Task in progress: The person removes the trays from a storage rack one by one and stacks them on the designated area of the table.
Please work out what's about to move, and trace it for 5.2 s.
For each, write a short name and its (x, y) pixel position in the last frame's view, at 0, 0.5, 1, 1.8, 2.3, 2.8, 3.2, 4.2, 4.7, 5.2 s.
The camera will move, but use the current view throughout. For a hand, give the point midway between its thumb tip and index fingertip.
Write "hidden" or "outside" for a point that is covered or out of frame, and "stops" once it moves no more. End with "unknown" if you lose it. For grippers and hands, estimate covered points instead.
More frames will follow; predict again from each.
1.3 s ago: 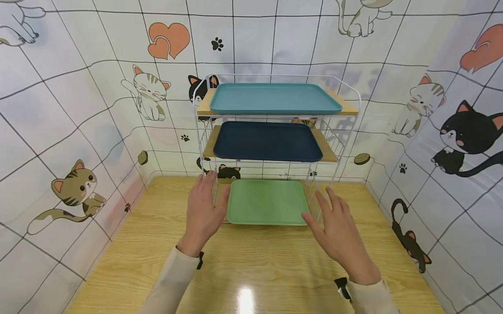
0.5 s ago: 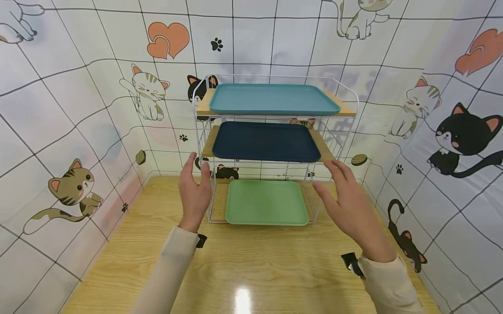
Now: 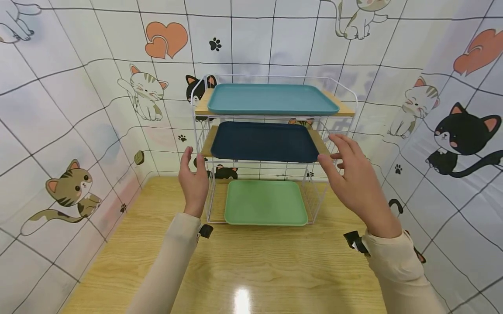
light teal tray: (272, 99) (272, 99) (272, 99) (272, 99) (269, 99) (269, 98) (269, 99) (275, 101) (278, 100) (279, 108)
right hand: (327, 145) (334, 119) (335, 104) (333, 97) (333, 97) (335, 99) (335, 100) (342, 101) (350, 102) (358, 111)

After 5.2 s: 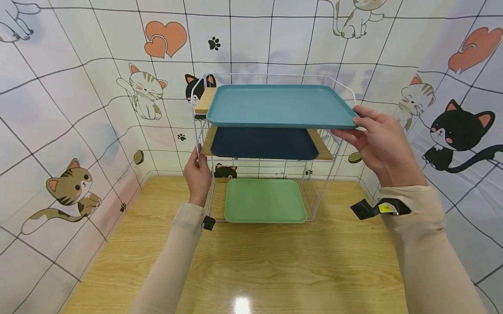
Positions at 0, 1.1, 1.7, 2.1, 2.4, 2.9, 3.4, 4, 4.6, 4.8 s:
light teal tray: (278, 106) (289, 122) (294, 129) (296, 134) (298, 139) (300, 151) (302, 165) (301, 178) (300, 195) (298, 200)
right hand: (356, 109) (375, 130) (380, 139) (383, 149) (385, 156) (387, 171) (388, 184) (384, 201) (377, 217) (373, 221)

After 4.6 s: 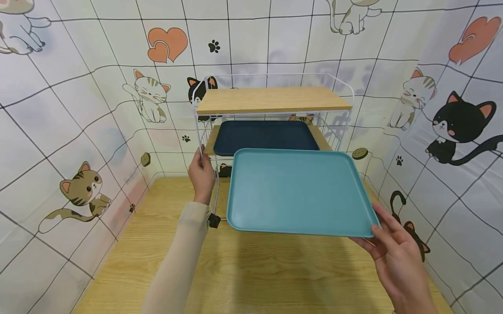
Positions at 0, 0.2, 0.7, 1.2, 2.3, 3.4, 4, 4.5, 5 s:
light teal tray: (299, 191) (297, 196) (296, 206) (292, 217) (284, 240) (279, 255) stops
right hand: (376, 212) (372, 216) (367, 228) (358, 236) (346, 258) (334, 271) (332, 276) stops

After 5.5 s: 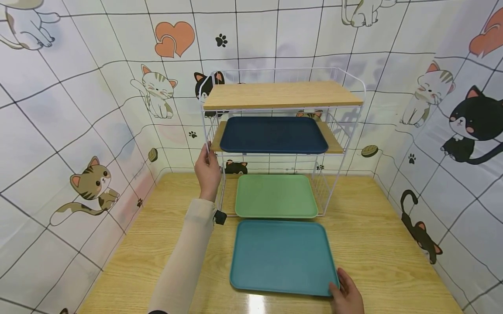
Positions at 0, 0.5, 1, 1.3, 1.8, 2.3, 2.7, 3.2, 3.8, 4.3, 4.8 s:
right hand: (339, 278) (338, 279) (343, 250) (347, 229) (349, 201) (348, 175) (347, 162) (344, 147) (338, 144) (334, 141) (331, 141)

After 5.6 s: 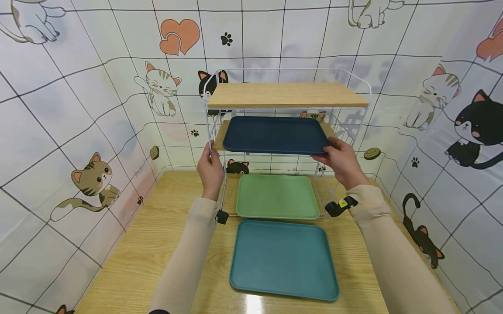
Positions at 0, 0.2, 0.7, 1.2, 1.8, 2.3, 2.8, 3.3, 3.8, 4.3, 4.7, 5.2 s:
dark navy tray: (277, 135) (276, 135) (279, 136) (282, 136) (285, 136) (288, 136) (289, 137) (290, 144) (293, 156) (297, 168) (303, 180) (303, 195)
right hand: (332, 142) (332, 142) (337, 142) (341, 142) (347, 142) (355, 144) (357, 146) (363, 154) (367, 169) (375, 185) (380, 199) (379, 220)

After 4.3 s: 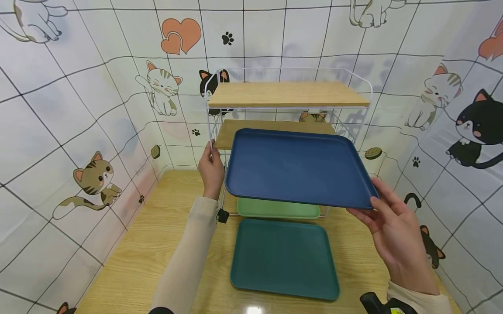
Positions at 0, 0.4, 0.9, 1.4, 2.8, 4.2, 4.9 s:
dark navy tray: (298, 167) (303, 179) (304, 195) (303, 207) (294, 240) (288, 257) (286, 258)
right hand: (376, 185) (381, 199) (380, 220) (378, 236) (358, 263) (346, 276) (342, 280)

